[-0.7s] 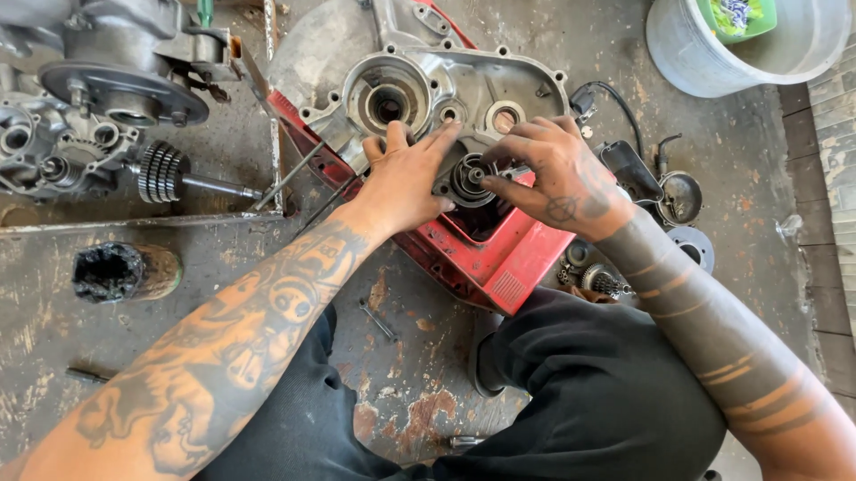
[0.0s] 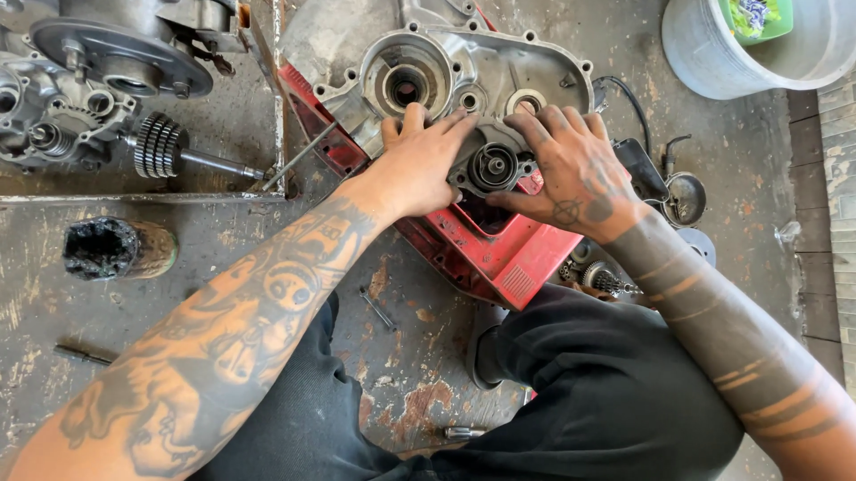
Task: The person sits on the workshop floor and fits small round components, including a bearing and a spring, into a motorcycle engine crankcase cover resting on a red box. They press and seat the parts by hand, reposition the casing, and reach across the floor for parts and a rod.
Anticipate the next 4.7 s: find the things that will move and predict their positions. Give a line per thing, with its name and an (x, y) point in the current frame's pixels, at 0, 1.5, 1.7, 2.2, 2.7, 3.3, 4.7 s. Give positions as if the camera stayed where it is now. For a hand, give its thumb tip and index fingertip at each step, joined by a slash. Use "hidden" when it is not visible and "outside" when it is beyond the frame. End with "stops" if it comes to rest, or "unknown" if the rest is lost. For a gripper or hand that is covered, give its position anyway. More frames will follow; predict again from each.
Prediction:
toothed kickstart gear with coil spring: (492, 163) (507, 191) (506, 185) (506, 182) (508, 175) (507, 182) (502, 181)
left hand: (457, 199)/(472, 117) (467, 223)/(508, 164) (467, 219)/(504, 157) (472, 206)/(505, 153) (478, 205)/(505, 149) (476, 204)/(507, 154) (478, 195)/(496, 163)
right hand: (488, 199)/(509, 119) (478, 206)/(532, 191) (478, 192)/(527, 177) (475, 182)/(522, 171) (485, 167)/(521, 165) (483, 182)/(516, 166) (482, 168)/(516, 176)

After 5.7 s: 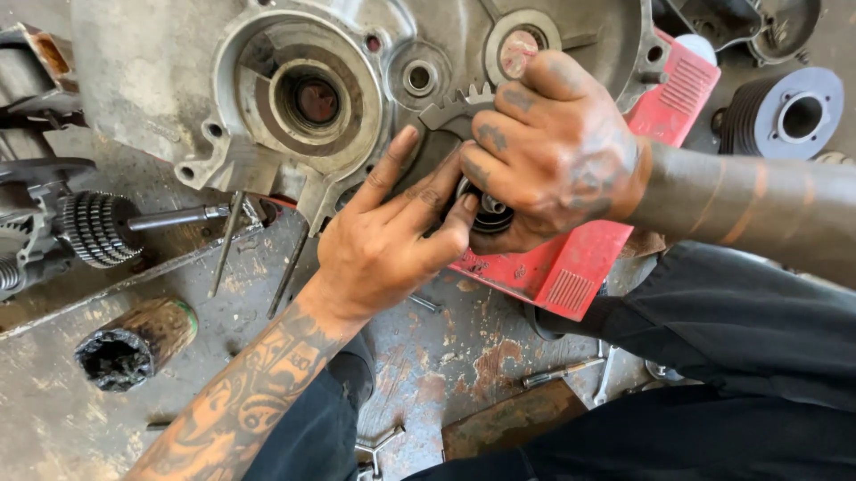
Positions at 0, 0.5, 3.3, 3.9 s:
toothed kickstart gear with coil spring: (487, 198) (494, 208) (456, 186) (458, 191)
left hand: (461, 206)/(459, 208) (467, 213)/(461, 212) (433, 186)/(414, 212) (406, 194)/(418, 180)
right hand: (447, 199)/(492, 160) (471, 215)/(488, 159) unknown

